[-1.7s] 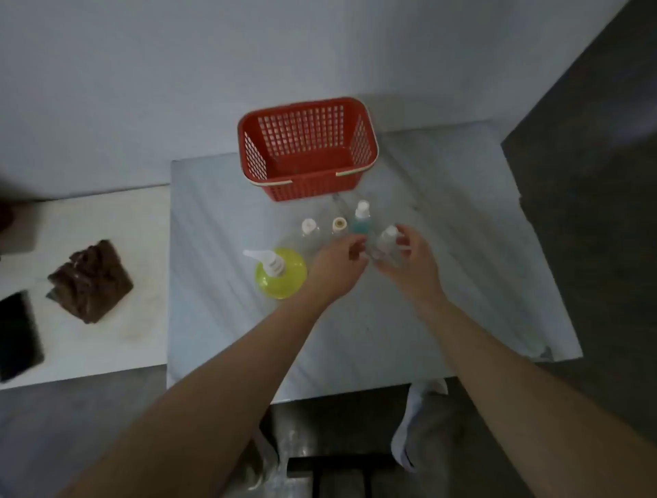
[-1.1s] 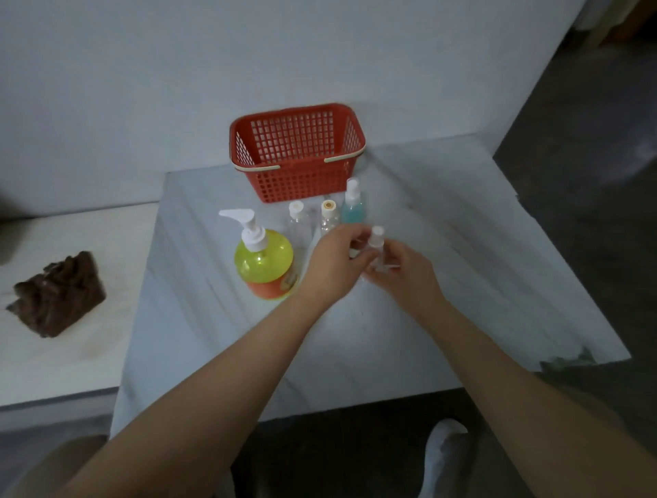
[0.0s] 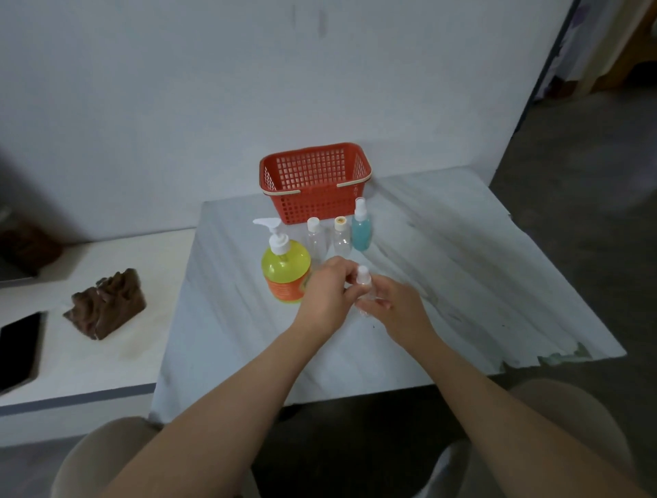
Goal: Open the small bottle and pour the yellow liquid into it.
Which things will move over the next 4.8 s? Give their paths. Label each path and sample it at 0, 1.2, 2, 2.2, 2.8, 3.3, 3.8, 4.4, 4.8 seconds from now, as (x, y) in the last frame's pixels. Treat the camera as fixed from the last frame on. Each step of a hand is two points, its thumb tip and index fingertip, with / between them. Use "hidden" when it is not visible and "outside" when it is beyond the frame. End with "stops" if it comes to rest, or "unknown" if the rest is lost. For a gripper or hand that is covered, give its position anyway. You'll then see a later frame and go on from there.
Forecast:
small clear plastic bottle: (365, 295) (372, 276) (373, 278) (369, 277) (337, 273) (333, 273) (328, 263) (325, 261) (347, 258)
white spray cap: (363, 275) hidden hidden hidden (257, 289) (256, 270) (253, 269) stops
pump bottle of yellow liquid: (286, 269) (286, 269) (286, 269) (286, 269) (286, 269) (286, 269) (286, 269) (296, 283) (313, 273)
left hand: (368, 281)/(362, 278) (371, 263)/(356, 258) (365, 262)/(355, 254) (353, 268)/(360, 254) (269, 298)/(258, 286) (253, 271)/(253, 267) (257, 267)/(271, 240) (276, 296)/(290, 252) (331, 289)/(306, 249)
right hand: (353, 298)/(353, 293) (355, 284)/(355, 264) (355, 285)/(354, 266) (349, 282)/(351, 273) (323, 283)/(323, 262) (321, 282)/(323, 260) (317, 270)/(316, 254) (313, 263)/(314, 251) (329, 265)/(334, 244)

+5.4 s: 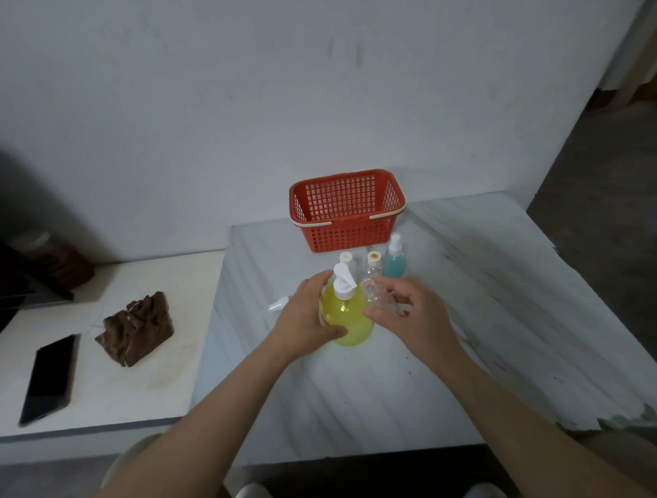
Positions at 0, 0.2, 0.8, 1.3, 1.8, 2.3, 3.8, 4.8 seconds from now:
pump bottle of yellow liquid: (347, 313) (350, 314) (350, 318) (351, 320) (353, 321) (350, 327) stops
left hand: (347, 330)/(337, 275) (355, 329)/(346, 278) (335, 274)/(341, 258) (349, 255)/(364, 265) (347, 263)/(367, 267) (347, 277)/(368, 277) (341, 279)/(366, 277) (341, 278)/(367, 278)
right hand: (363, 310)/(369, 278) (363, 312)/(367, 279) (364, 308)/(371, 275) (362, 304)/(369, 274) (364, 304)/(370, 271) (362, 307)/(360, 273) (371, 314)/(382, 284) (372, 314)/(379, 285)

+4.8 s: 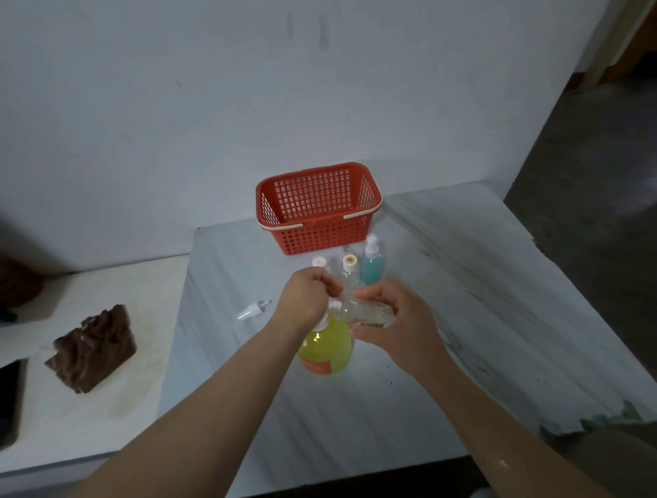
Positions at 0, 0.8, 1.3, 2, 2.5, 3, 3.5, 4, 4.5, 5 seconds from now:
small clear plastic bottle: (368, 312) (369, 313) (370, 314) (369, 314) (371, 315) (369, 311) (372, 317) (369, 330) stops
pump bottle of yellow liquid: (325, 344) (326, 348) (327, 347) (326, 347) (327, 349) (324, 347) (327, 348) (323, 367) stops
left hand: (314, 289)/(341, 288) (318, 290)/(340, 286) (313, 292)/(339, 288) (316, 292)/(341, 288) (316, 290)/(341, 286) (316, 286)/(339, 285) (315, 292)/(342, 288) (317, 310)/(340, 303) (310, 308)/(338, 303) (314, 305)/(339, 302)
right hand: (348, 329)/(354, 297) (349, 330)/(356, 297) (351, 332)/(357, 301) (349, 333)/(356, 300) (350, 333)/(358, 300) (349, 330)/(356, 297) (350, 334)/(359, 299) (349, 349)/(353, 313) stops

